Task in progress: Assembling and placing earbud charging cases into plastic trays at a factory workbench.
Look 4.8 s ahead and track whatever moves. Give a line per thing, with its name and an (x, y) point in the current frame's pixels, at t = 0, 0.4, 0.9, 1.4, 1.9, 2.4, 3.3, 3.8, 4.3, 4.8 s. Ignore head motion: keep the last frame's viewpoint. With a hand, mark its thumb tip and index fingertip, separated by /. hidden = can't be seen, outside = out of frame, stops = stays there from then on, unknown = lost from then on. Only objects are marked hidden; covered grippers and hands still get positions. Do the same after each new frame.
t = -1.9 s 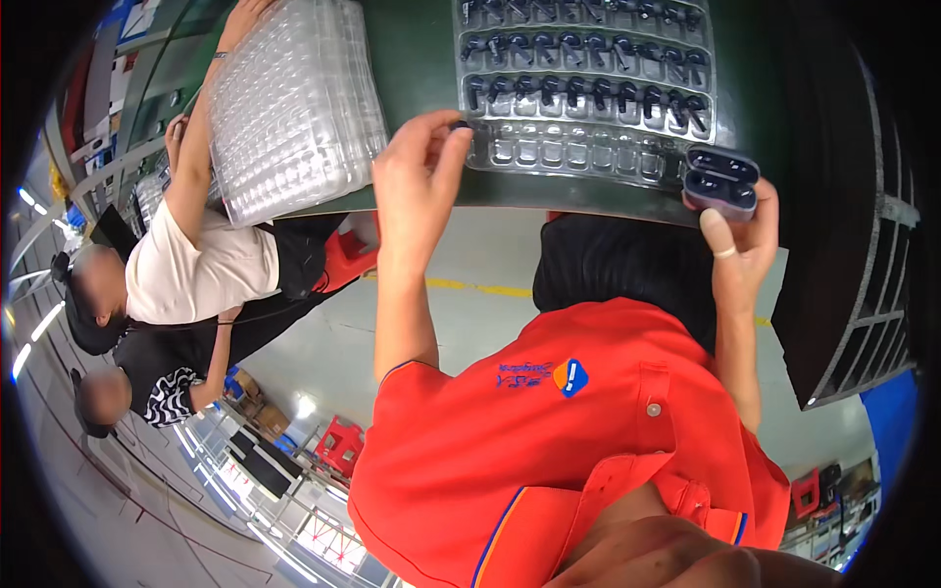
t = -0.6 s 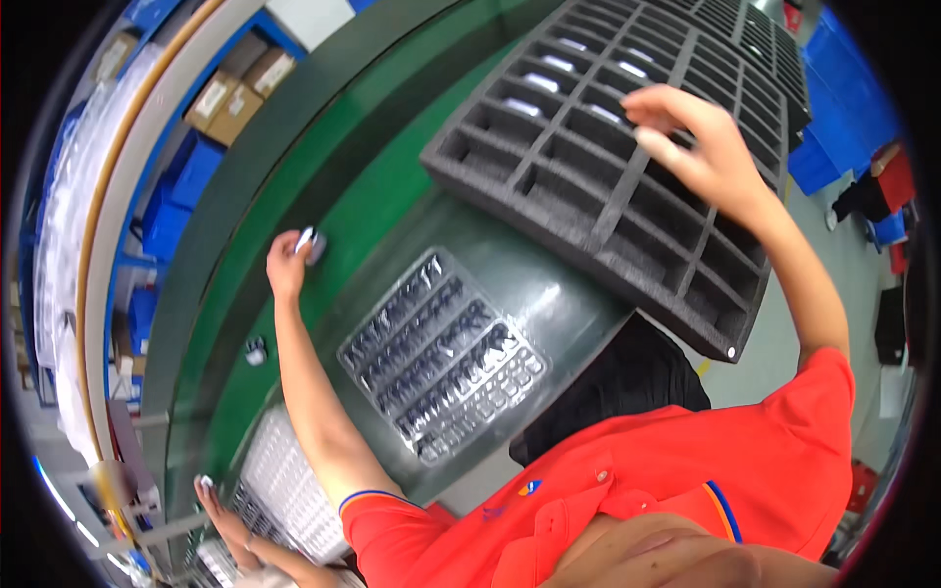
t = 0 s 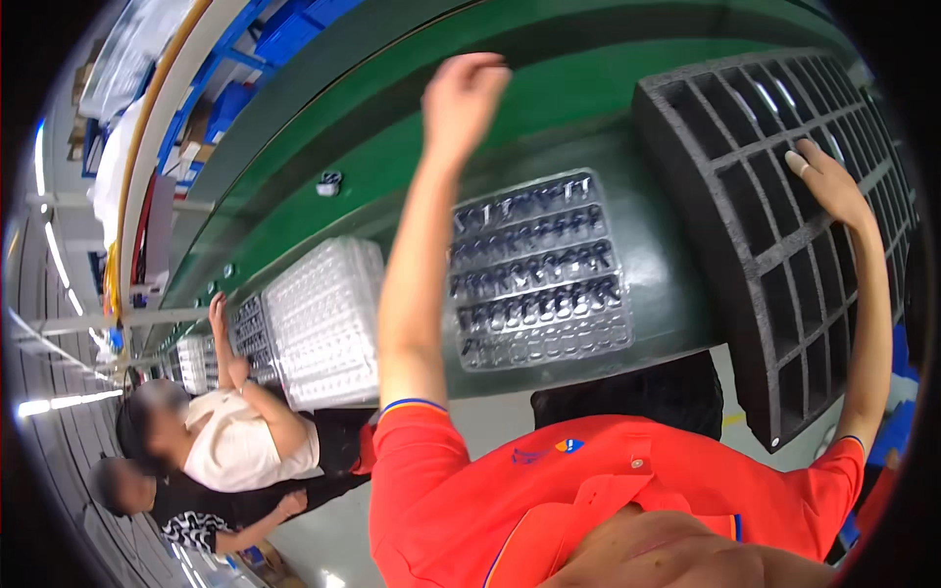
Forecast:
earbud charging case: (436, 126) (420, 158) stops
earbud charging case: (824, 220) (824, 256) (672, 371) (611, 280) hidden hidden (334, 224) stops
earbud charging case: hidden hidden hidden hidden hidden hidden hidden (820, 254) (647, 371) hidden
dark earbud: hidden hidden (684, 379) (645, 275) (510, 312) hidden hidden hidden hidden hidden
dark earbud: hidden hidden hidden hidden hidden hidden hidden hidden (659, 371) (572, 329)
left hand: (500, 74)/(493, 61) (742, 326)/(738, 238) (645, 380)/(660, 342) (596, 295)/(593, 261) (462, 106)/(469, 103) (443, 105)/(427, 93) (750, 133)/(734, 110) (785, 250)/(784, 213) (631, 391)/(636, 316) (455, 145)/(425, 114)
right hand: (793, 154)/(798, 149) (817, 247)/(809, 224) (706, 343)/(676, 350) (652, 284)/(652, 264) (505, 342)/(504, 329) (493, 352)/(479, 336) (783, 331)/(796, 314) (792, 362)/(824, 318) (663, 379)/(673, 352) (586, 336)/(587, 316)

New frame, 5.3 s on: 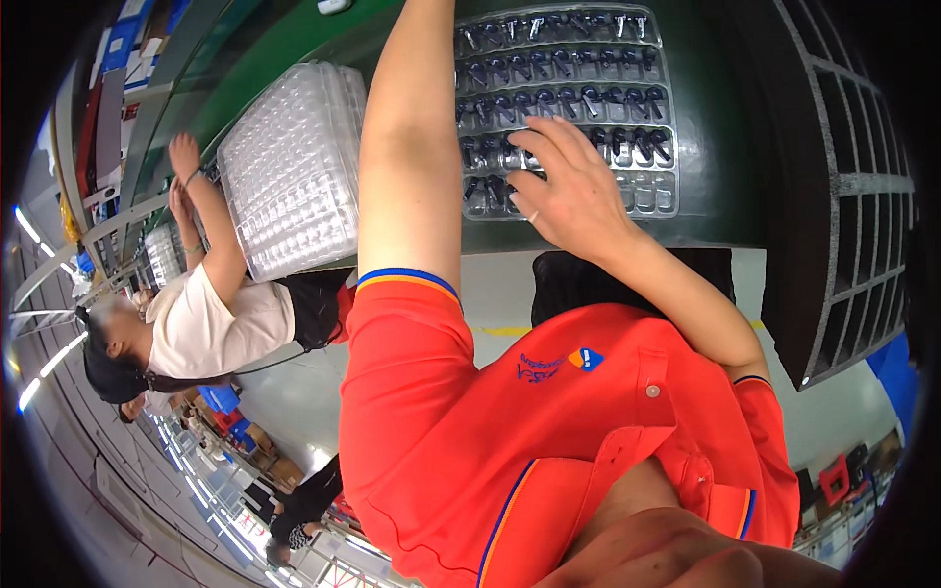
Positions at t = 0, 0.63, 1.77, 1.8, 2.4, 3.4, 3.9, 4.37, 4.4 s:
earbud charging case: hidden hidden hidden hidden (685, 198) outside outside outside outside
right hand: (523, 198)/(520, 178) (840, 284)/(853, 265) (849, 284)/(878, 263) (854, 295)/(892, 272) (697, 207)/(708, 182) (557, 189)/(559, 172) (899, 310)/(908, 300) (871, 129)/(873, 133) (869, 128)/(872, 131)

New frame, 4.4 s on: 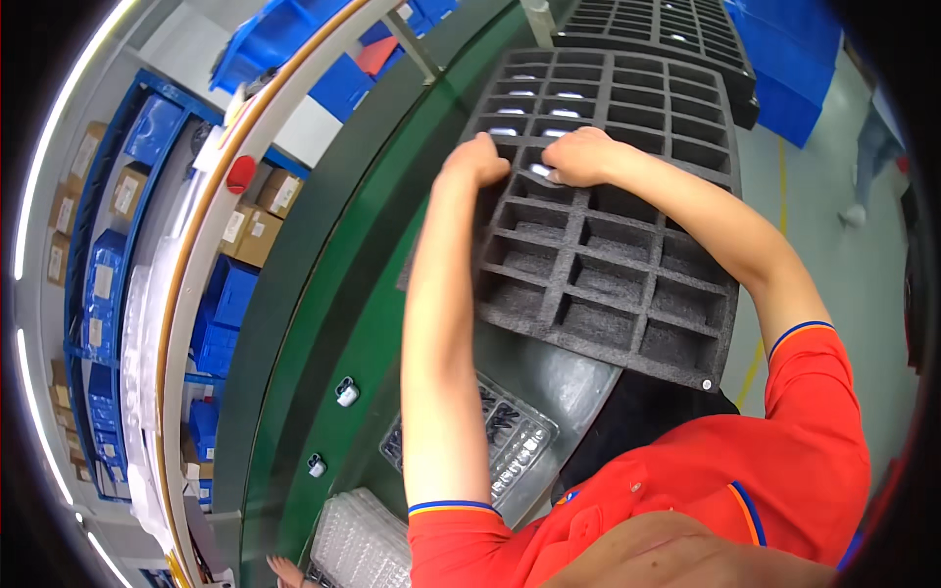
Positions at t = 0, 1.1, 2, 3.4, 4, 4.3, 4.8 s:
earbud charging case: hidden (486, 157) (496, 452) hidden hidden hidden hidden
earbud charging case: (544, 173) (524, 163) (547, 454) (447, 388) (483, 430) (477, 416) hidden
dark earbud: hidden hidden hidden hidden (480, 433) (468, 419) (505, 464)
left hand: (500, 166)/(482, 146) (461, 140)/(460, 147) (501, 456)/(492, 448) (467, 473)/(453, 470) (494, 447)/(448, 435) (482, 436)/(448, 412) (369, 328)/(366, 319)
right hand: (555, 177)/(561, 169) (519, 143)/(534, 148) (530, 434)/(530, 425) (429, 389)/(419, 390) (479, 442)/(465, 429) (467, 421)/(462, 410) (508, 464)/(502, 455)

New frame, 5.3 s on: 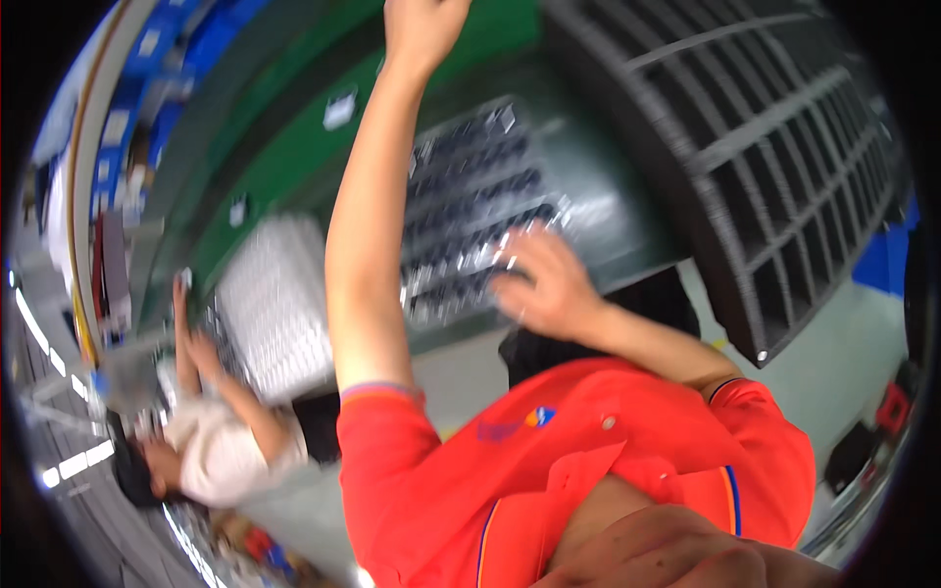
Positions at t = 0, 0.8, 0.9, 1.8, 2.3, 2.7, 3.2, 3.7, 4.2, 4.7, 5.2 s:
earbud charging case: hidden hidden outside outside (736, 223) (501, 192) (485, 147) (466, 100) (447, 54) stops
earbud charging case: hidden (786, 50) (786, 50) (786, 50) (786, 50) hidden hidden hidden hidden (736, 34) (715, 108)
dark earbud: hidden hidden hidden hidden (683, 217) (489, 192) (341, 183) (517, 271) hidden hidden hidden
left hand: outside outside outside outside (708, 168)/(704, 149) (492, 210)/(483, 180) (346, 189)/(335, 178) (518, 277)/(514, 268) (449, 211)/(440, 197) (748, 191)/(753, 154) (729, 154)/(694, 76)
right hand: (508, 294)/(505, 283) (777, 247)/(786, 218) (771, 243)/(779, 213) (768, 231)/(777, 204) (714, 253)/(721, 185) (516, 218)/(519, 176) (436, 41)/(439, 15) (458, 80)/(471, 44) (851, 211)/(849, 185) (755, 44)/(755, 36) (760, 135)/(741, 91)

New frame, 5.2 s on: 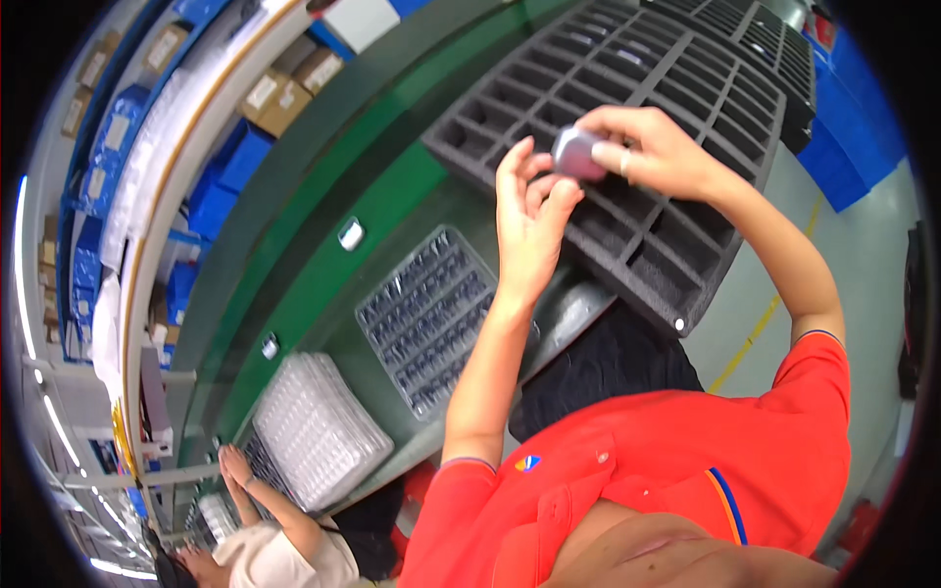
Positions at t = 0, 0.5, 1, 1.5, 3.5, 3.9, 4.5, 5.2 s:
earbud charging case: (579, 153) (534, 218) (424, 235) (406, 164) hidden hidden (299, 299) (299, 299)
earbud charging case: hidden hidden hidden hidden hidden hidden (507, 347) (474, 312)
dark earbud: hidden (519, 230) (393, 247) (502, 338) (492, 338) hidden hidden hidden
left hand: (569, 182)/(533, 143) (531, 248)/(510, 219) (394, 249)/(382, 239) (510, 341)/(497, 334) (493, 348)/(487, 334) (497, 338)/(487, 336) (532, 369)/(505, 331) (497, 335)/(483, 319)
right hand: (597, 151)/(574, 129) (543, 198)/(531, 187) (410, 228)/(409, 221) (392, 151)/(393, 149) unknown

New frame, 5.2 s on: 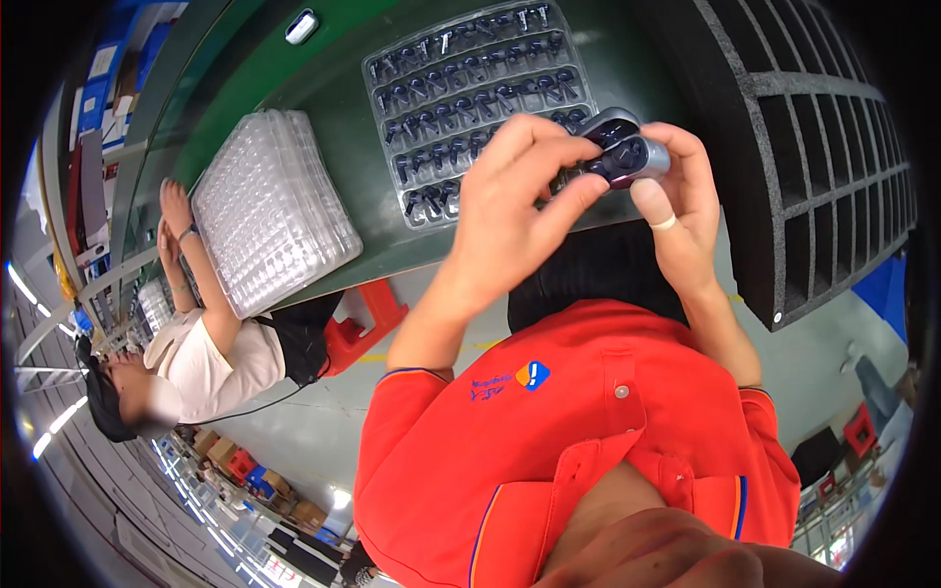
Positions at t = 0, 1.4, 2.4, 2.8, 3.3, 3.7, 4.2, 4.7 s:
earbud charging case: (619, 150) outside outside stops
earbud charging case: hidden hidden hidden (823, 43) (784, 200) (742, 237) (690, 226) (653, 170)
left hand: (589, 178)/(585, 149) outside (610, 58)/(620, 13) (688, 18)/(749, 78) (771, 239)/(768, 110) (721, 269)/(743, 185) (694, 278)/(682, 182) (620, 188)/(624, 160)

